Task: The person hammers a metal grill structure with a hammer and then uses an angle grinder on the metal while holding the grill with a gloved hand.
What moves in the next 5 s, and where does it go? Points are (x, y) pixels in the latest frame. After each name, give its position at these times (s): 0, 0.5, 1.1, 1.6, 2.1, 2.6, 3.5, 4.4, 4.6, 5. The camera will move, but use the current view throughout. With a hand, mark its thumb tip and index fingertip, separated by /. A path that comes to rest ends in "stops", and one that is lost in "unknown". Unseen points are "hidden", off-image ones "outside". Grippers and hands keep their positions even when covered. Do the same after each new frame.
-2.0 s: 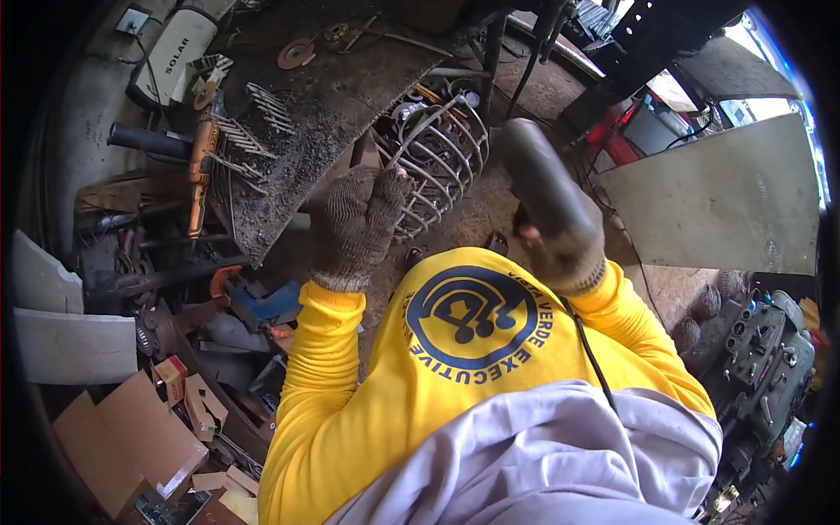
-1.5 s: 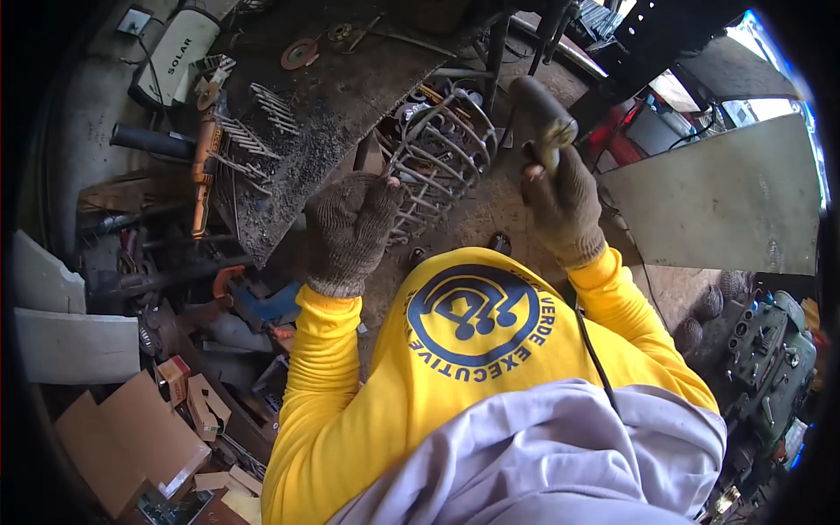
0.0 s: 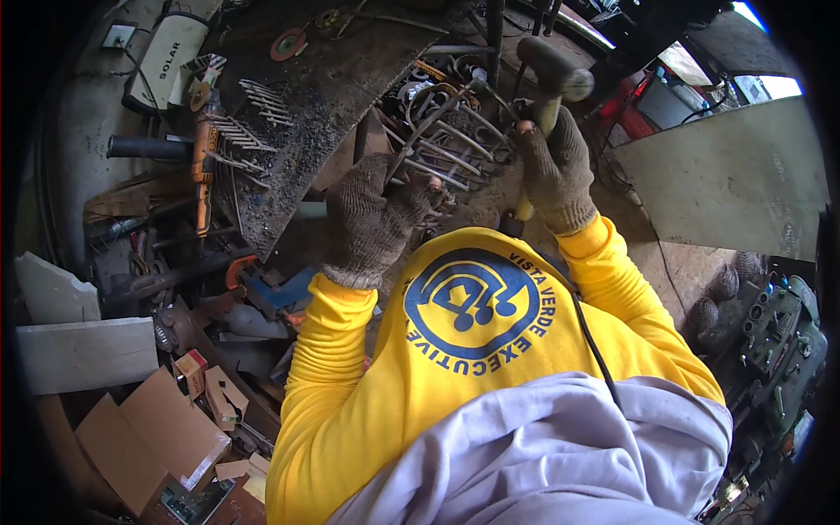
metal sledge hammer: (553, 85) (513, 165) (540, 160) (565, 161) (575, 109) (587, 102) (586, 115) (644, 245) (532, 187) (550, 148)
curved welded metal grill: (446, 144) (439, 137) (428, 114) (442, 139) (447, 156) (442, 162) (461, 164) (481, 143) (461, 150) (460, 159)
left hand: (440, 188)/(414, 173) (454, 176)/(425, 154) (423, 157)/(393, 152) (420, 169)/(398, 169) (404, 178)/(392, 173) (405, 194)/(391, 196) (410, 173)/(405, 170) (454, 137)/(436, 144) (438, 129)/(417, 141) (422, 150)/(413, 158)
right hand: (527, 128)/(529, 107) (508, 213)/(519, 177) (520, 208)/(528, 183) (526, 226)/(522, 190) (551, 149)/(544, 119) (568, 134)/(540, 110) (549, 152)/(537, 127) (531, 215)/(540, 183) (516, 206)/(526, 187) (526, 190)/(534, 170)

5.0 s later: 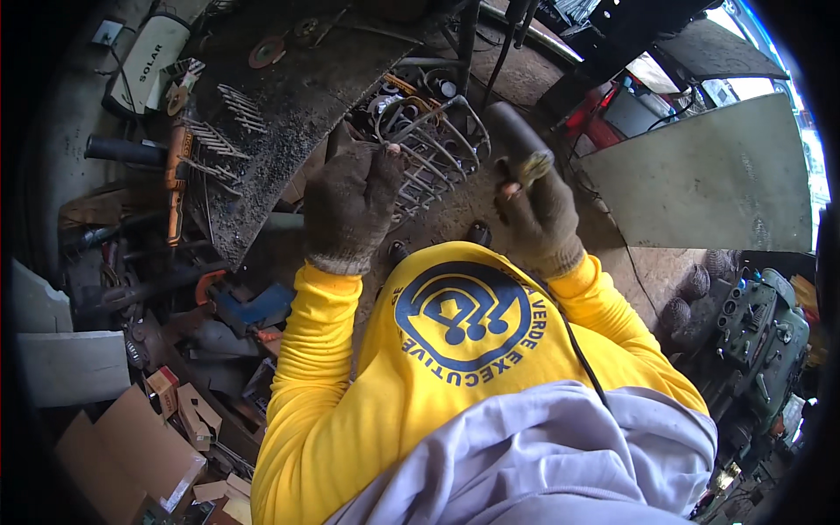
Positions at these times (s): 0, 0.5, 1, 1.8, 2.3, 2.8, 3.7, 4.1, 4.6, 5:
metal sledge hammer: (520, 147) (538, 110) (542, 120) (584, 96) (506, 153) (520, 132) (564, 71) (550, 72) (533, 88) (537, 84)
curved welded metal grill: (433, 157) (447, 167) (455, 119) (368, 108) (348, 97) (350, 96) (440, 115) (461, 134) (455, 168) (453, 158)
left hand: (396, 148)/(386, 158) (402, 159)/(397, 160) (479, 225)/(453, 190) (344, 151)/(338, 124) (335, 147)/(304, 95) (333, 139)/(309, 101) (377, 172)/(394, 167) (417, 131)/(405, 97) (439, 147)/(443, 136) (423, 167)/(415, 158)
right hand: (497, 188)/(504, 169) (525, 145)/(510, 130) (521, 134)/(515, 143) (532, 127)/(538, 108) (484, 204)/(488, 179) (499, 179)/(497, 144) (512, 109)/(524, 72) (510, 105)/(515, 103) (494, 129)/(503, 115) (502, 114)/(500, 116)

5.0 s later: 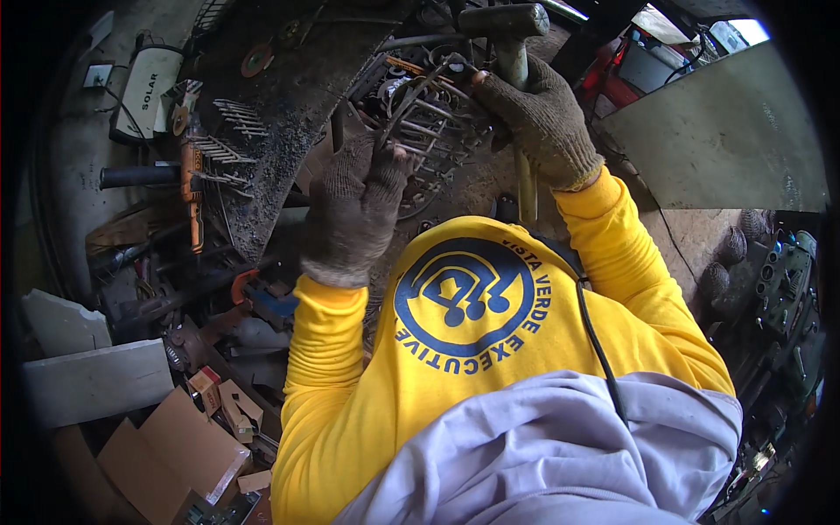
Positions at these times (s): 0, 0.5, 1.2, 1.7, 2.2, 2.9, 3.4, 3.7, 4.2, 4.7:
metal sledge hammer: (508, 42) (474, 118) (499, 122) (430, 116) (487, 114) (542, 94) (431, 97) (617, 97) (556, 68) (490, 51)
curved welded metal grill: (430, 134) (404, 133) (382, 148) (381, 142) (366, 139) (378, 128) (363, 136) stops
left hand: (397, 148)/(392, 141) (366, 136)/(358, 133) (339, 144)/(334, 141) (344, 141)/(341, 133) (328, 151)/(326, 144) (329, 129)/(325, 124) (325, 137)/(321, 132) (326, 135)/(323, 130) (325, 137)/(324, 130) (307, 149)/(305, 145)
right hand: (474, 79)/(478, 83) (464, 151)/(475, 122) (476, 142)/(466, 112) (438, 157)/(455, 131) (455, 139)/(459, 109) (476, 116)/(471, 91) (430, 141)/(441, 114) (464, 136)/(459, 90) (478, 140)/(456, 82) (471, 79)/(467, 52)

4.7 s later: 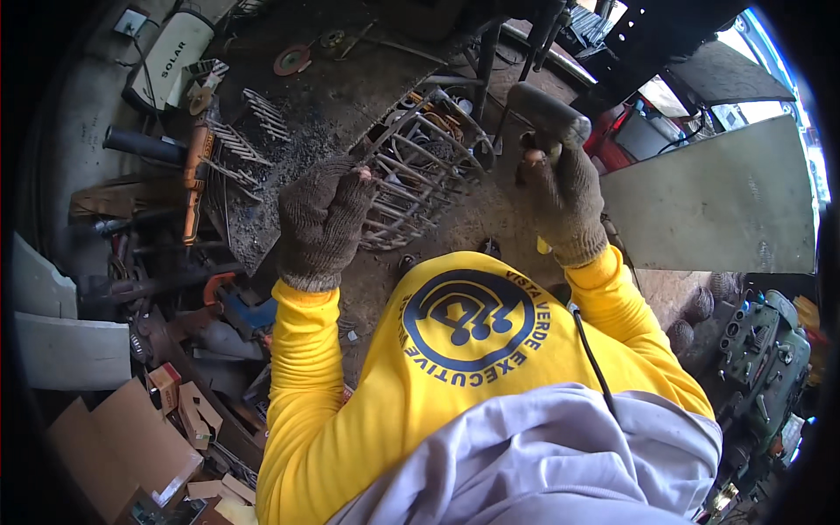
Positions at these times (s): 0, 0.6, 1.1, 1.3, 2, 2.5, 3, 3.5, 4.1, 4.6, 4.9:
metal sledge hammer: (547, 123) (538, 140) (514, 160) (632, 236) (557, 154) (542, 187) (513, 153) (567, 160) (577, 174) (571, 186) (573, 182)
curved welded metal grill: (420, 168) (455, 173) (458, 168) (460, 163) (441, 177) (454, 175) (442, 160) (448, 179) (456, 177) (461, 200) (462, 200)
left hand: (362, 170)/(358, 165) (425, 158)/(411, 157) (436, 143)/(417, 143) (430, 138)/(412, 143) (385, 149)/(375, 161) (425, 161)/(411, 158) (424, 153)/(406, 163) (395, 156)/(390, 156) (388, 160)/(377, 158) (406, 156)/(417, 143) (410, 158)/(416, 148)
right hand: (527, 145)/(525, 118) (522, 164)/(526, 130) (505, 199)/(519, 166) (519, 197)/(531, 163) (541, 182)/(541, 148) (526, 205)/(529, 169) (511, 194)/(521, 181) (547, 184)/(545, 154) (556, 195)/(560, 165) (544, 202)/(552, 173) (540, 200)/(551, 171)

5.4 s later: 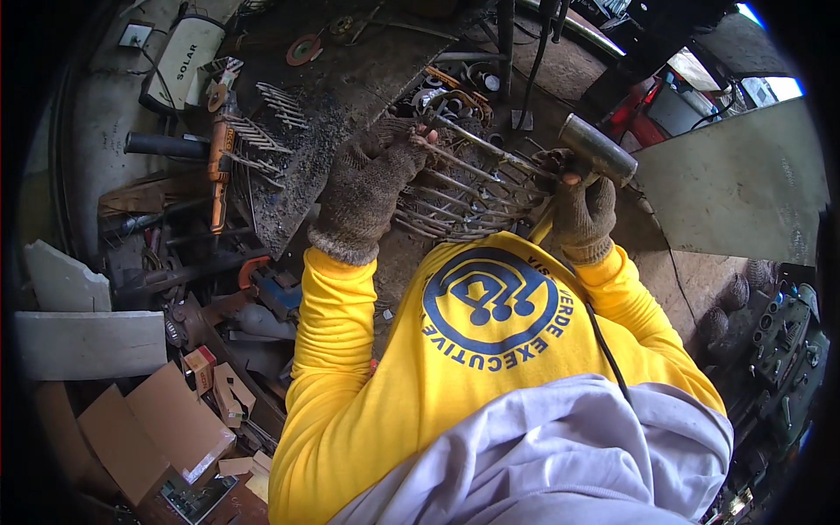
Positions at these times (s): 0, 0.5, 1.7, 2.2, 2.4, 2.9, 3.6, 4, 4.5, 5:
metal sledge hammer: (595, 157) (595, 137) (555, 155) (592, 134) (601, 143) (590, 135) (581, 112) (587, 101) (552, 176) (539, 224)
curved welded metal grill: (475, 181) (493, 173) (449, 158) (472, 176) (475, 175) (466, 179) (444, 137) (469, 119) (475, 140) (472, 151)
left hand: (418, 145)/(422, 125) (459, 191)/(443, 174) (436, 163)/(427, 151) (410, 179)/(409, 172) (406, 175)/(413, 160) (387, 143)/(403, 142) (303, 154)/(338, 156) (313, 166)/(361, 142) (303, 169)/(404, 114) (313, 174)/(422, 119)
right hand: (561, 176)/(568, 148) (570, 152)/(563, 134) (537, 177)/(536, 143) (573, 154)/(564, 135) (578, 152)/(566, 140) (562, 145)/(554, 128) (582, 108)/(553, 107) (575, 101)/(552, 103) (540, 145)/(523, 139) (526, 147)/(511, 153)

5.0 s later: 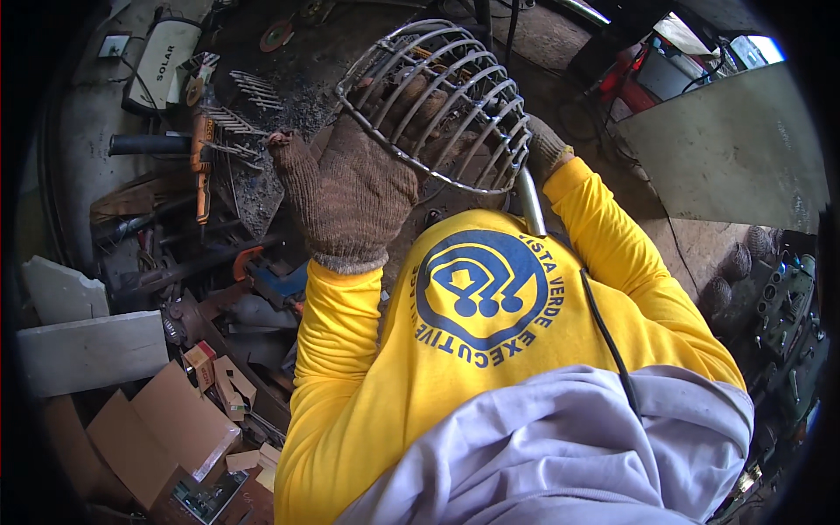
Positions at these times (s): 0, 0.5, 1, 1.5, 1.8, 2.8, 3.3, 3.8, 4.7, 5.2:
metal sledge hammer: (522, 184) (530, 151) (537, 94) (554, 47) (518, 62) (532, 73) (533, 101) (461, 76) (494, 72) (456, 86)
curved welded metal grill: (440, 108) (431, 104) (433, 100) (447, 95) (448, 123) (455, 142) (435, 113) (405, 100) (414, 90) (401, 96)
left hand: (270, 139)/(380, 76) (266, 148)/(351, 89) (288, 161)/(350, 119) (326, 156)/(326, 128) (390, 138)/(374, 139) (431, 187)/(420, 165) (429, 157)/(421, 141) (412, 125)/(404, 121) (415, 140)/(402, 126) (417, 136)/(405, 130)
right hand: (502, 105)/(488, 112) (510, 91)/(488, 90) (523, 69)/(506, 74) (524, 66)/(520, 56) (486, 104)/(499, 68) (496, 110)/(501, 76) (512, 138)/(503, 82) (457, 114)/(452, 92) (495, 127)/(487, 116) (470, 146)/(461, 130)

